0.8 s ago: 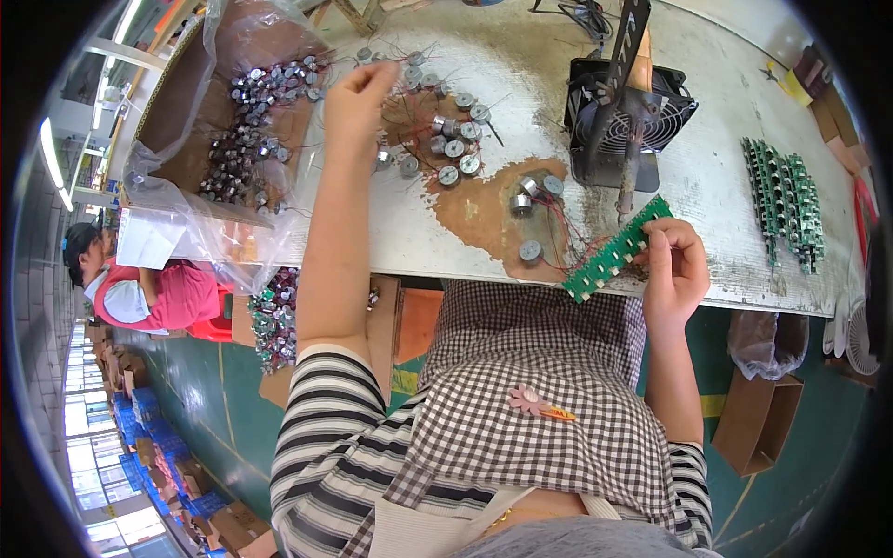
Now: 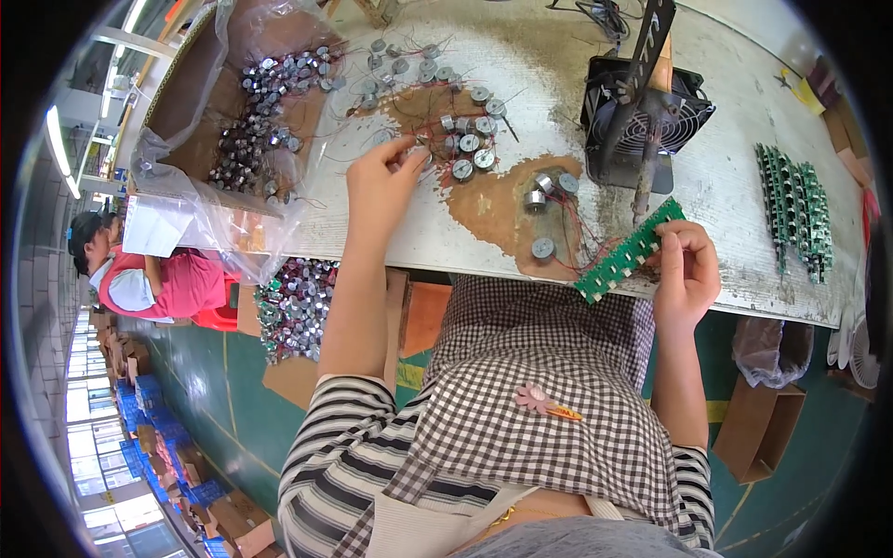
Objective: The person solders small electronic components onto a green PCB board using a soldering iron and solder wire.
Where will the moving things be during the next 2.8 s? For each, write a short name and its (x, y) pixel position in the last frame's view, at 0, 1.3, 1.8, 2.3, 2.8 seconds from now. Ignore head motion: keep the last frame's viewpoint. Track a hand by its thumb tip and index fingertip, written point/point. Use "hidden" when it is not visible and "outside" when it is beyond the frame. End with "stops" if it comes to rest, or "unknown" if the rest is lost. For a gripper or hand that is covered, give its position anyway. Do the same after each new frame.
left hand: (420, 151)/(412, 147) (526, 174)/(533, 175) (579, 226)/(580, 234) (586, 232)/(590, 238) (603, 236)/(596, 232)
right hand: (671, 235)/(669, 241) (660, 232)/(660, 238) (681, 235)/(676, 236) (656, 236)/(656, 238) (640, 258)/(646, 260)

